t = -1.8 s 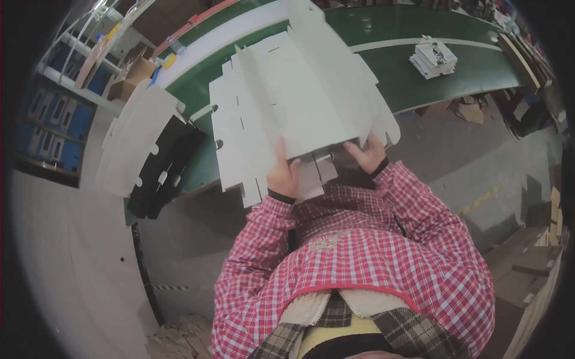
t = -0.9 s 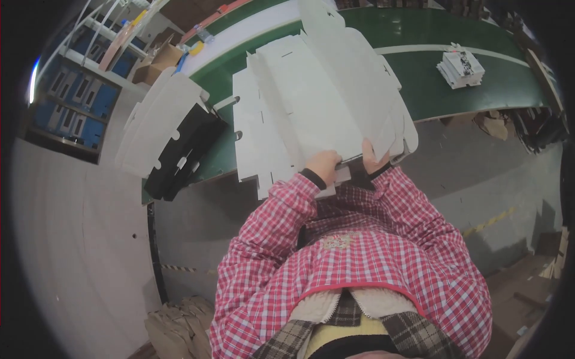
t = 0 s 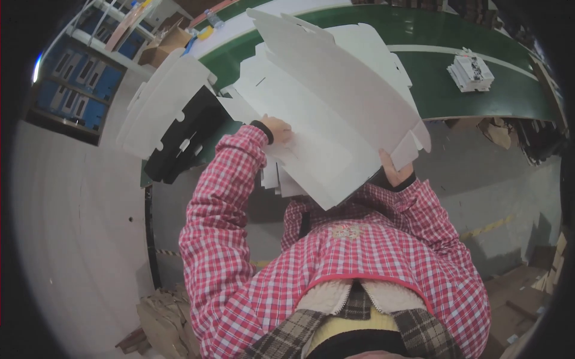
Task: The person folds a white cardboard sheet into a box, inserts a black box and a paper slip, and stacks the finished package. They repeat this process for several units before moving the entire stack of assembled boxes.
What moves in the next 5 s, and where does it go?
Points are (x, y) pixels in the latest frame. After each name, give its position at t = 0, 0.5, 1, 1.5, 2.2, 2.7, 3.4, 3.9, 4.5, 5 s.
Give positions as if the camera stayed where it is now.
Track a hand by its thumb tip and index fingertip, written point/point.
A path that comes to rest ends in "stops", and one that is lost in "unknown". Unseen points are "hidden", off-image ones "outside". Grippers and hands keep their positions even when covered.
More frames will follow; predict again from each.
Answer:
black and white cardboard box: (328, 121) (318, 125) (312, 112) (316, 113) (333, 75) (346, 80) (421, 40) (389, 19) (350, 36) (326, 48)
printed paper slip: (473, 68) (473, 68) (473, 68) (473, 68) (473, 68) (473, 68) (473, 68) (476, 58) (451, 52) (359, 79)
left hand: (289, 136)/(284, 139) (291, 136)/(285, 133) (231, 134)/(228, 108) (296, 170)/(292, 149) (328, 126)/(314, 111) (332, 125)/(310, 130) (359, 95)/(353, 99) (289, 62)/(279, 47) (309, 133)/(305, 132) (302, 130)/(297, 125)
right hand: (378, 152)/(394, 136) (388, 145)/(395, 130) (464, 83)/(454, 77) (388, 160)/(388, 134) (385, 152)/(385, 121) (382, 125)/(393, 135) (374, 118)/(380, 115) (455, 64)/(466, 61) (448, 56)/(446, 60) (412, 87)/(397, 80)

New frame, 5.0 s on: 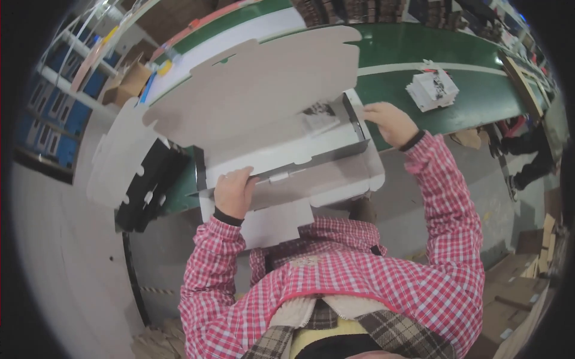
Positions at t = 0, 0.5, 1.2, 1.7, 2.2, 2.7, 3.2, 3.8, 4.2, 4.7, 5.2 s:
black and white cardboard box: (270, 121) (121, 188) (79, 168) (146, 103) (115, 190) stops
black and white cardboard box: (292, 197) (292, 197) (292, 197) (340, 158) (303, 119) (325, 104) (265, 168) (354, 175) (309, 139) (311, 117) (275, 105)
printed paper slip: (320, 118) (240, 114) hidden hidden hidden hidden hidden hidden hidden hidden hidden
left hand: (258, 178)/(252, 172) (204, 184)/(197, 175) (131, 158)/(125, 154) (194, 134)/(186, 122) (213, 151)/(209, 149) (223, 165)/(236, 148) (225, 246)/(226, 244) (313, 248)/(329, 236) (282, 228)/(299, 211) (290, 190)/(289, 172) (264, 180)/(258, 168)
right hand: (378, 125)/(361, 118) (251, 114)/(252, 88) (311, 126)/(319, 98) (410, 225)/(420, 214) (392, 171)/(401, 157) (381, 158)/(381, 145) (307, 211)/(307, 196) (378, 254)/(377, 215) (338, 207)/(348, 178) (353, 196)/(357, 169) (327, 162)/(333, 161)

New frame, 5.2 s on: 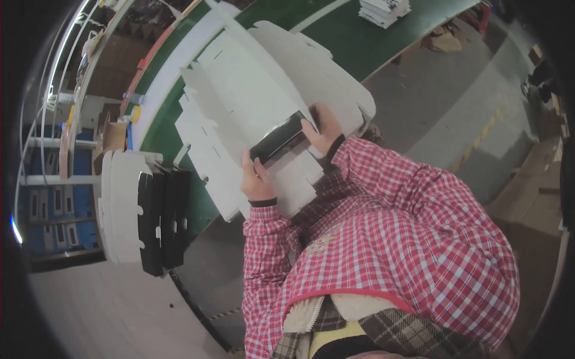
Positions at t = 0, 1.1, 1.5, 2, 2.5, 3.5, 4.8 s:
black and white cardboard box: (252, 99) (281, 146) (277, 128) (286, 116) (251, 126) (247, 106) (246, 106)
left hand: (259, 163)/(249, 155) (256, 180)/(248, 182) (245, 171)/(246, 172) (204, 154)/(195, 140) (203, 195)/(182, 192) (231, 162)/(229, 150) (228, 175)/(231, 160)
right hand: (303, 121)/(311, 119) (330, 163)/(335, 139) (323, 136)/(332, 111) (376, 90)/(373, 71) (324, 108)/(321, 77) (295, 158)/(286, 123) (305, 157)/(289, 144)

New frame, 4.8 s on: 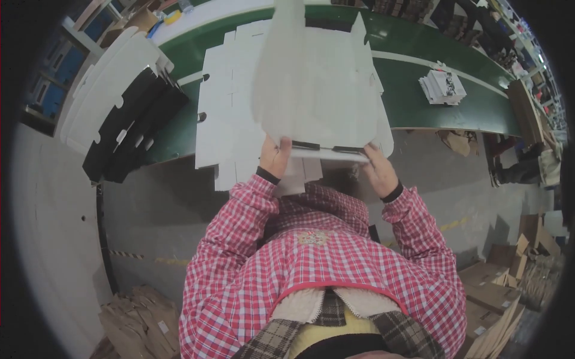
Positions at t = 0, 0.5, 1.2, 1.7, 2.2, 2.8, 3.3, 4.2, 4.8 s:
black and white cardboard box: (322, 90) (446, 84) (450, 22) (428, 15) (295, 74) (111, 101) (181, 101) (67, 85) (144, 55)
printed paper slip: (447, 84) (447, 84) (447, 84) (441, 67) (404, 60) (221, 102) (254, 91) hidden hidden
left hand: (288, 138)/(281, 125) (390, 97)/(383, 88) (331, 66)/(324, 69) (240, 79)/(227, 65) (246, 185)/(243, 182) (181, 162)/(169, 162) (221, 138)/(216, 129) (110, 87)/(110, 79) (160, 105)/(161, 87)
right hand: (366, 162)/(360, 145) (421, 143)/(423, 152) (363, 89)/(362, 86) (432, 72)/(443, 65) (411, 67)/(411, 65) (296, 80)/(271, 50) (295, 68)/(302, 57) (328, 113)/(331, 91) (393, 191)/(392, 180)

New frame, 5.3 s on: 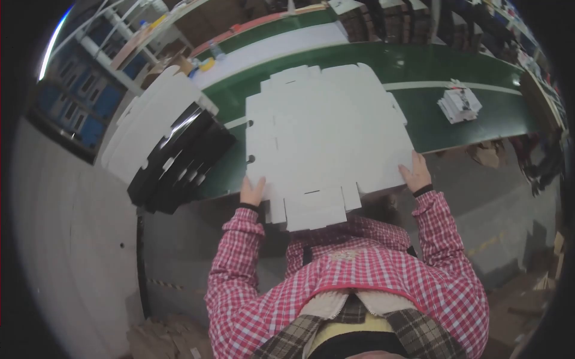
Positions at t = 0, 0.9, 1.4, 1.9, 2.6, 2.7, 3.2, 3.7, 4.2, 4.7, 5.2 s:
black and white cardboard box: (323, 139) (339, 166) (297, 168) (378, 124) (308, 91) (294, 95) (324, 115) (292, 141) (299, 112) (242, 108) (236, 111)
left hand: (262, 178)/(251, 175) (317, 212)/(304, 189) (296, 231)/(301, 209) (335, 205)/(352, 175) (299, 167)/(290, 154) (297, 168)/(294, 159) (339, 181)/(339, 181) (266, 161)/(261, 165) (283, 148)/(282, 149) (211, 151)/(216, 138) (239, 181)/(234, 163)
right hand: (401, 163)/(414, 152) (375, 216)/(390, 202) (352, 205)/(333, 173) (388, 177)/(399, 151) (348, 135)/(356, 124) (336, 132)/(342, 122) (359, 156)/(364, 143) (344, 163)/(357, 150) (357, 146)/(371, 130) (430, 71)/(402, 59) (330, 147)/(324, 123)

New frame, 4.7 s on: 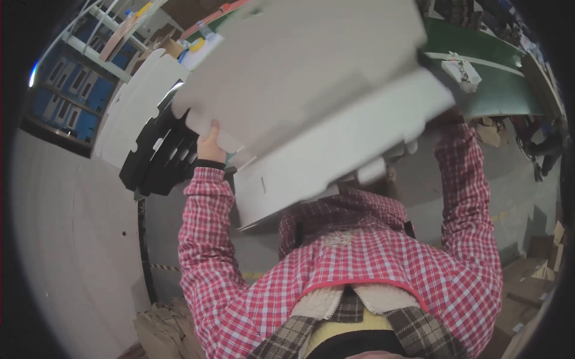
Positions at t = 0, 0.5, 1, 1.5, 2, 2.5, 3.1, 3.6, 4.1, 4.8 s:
black and white cardboard box: (319, 117) (272, 103) (303, 81) (379, 48) (272, 81) (253, 112) (139, 113) (179, 89) (173, 82) (101, 144)
left hand: (217, 142)/(221, 127) (255, 172)/(241, 152) (309, 136)/(285, 117) (344, 101)/(330, 92) (262, 147)/(246, 143) (247, 173)/(233, 170) (140, 167)/(134, 177) (185, 138)/(177, 128) (152, 132)/(155, 132) (109, 166)/(105, 167)
right hand: (455, 98)/(433, 80) (352, 139)/(345, 115) (358, 140)/(355, 109) (418, 121)/(425, 118) (293, 163)/(295, 154) (268, 185)/(276, 177) (179, 116)/(185, 96) (203, 84)/(202, 68) (250, 61)/(237, 46) (261, 103)/(250, 94)

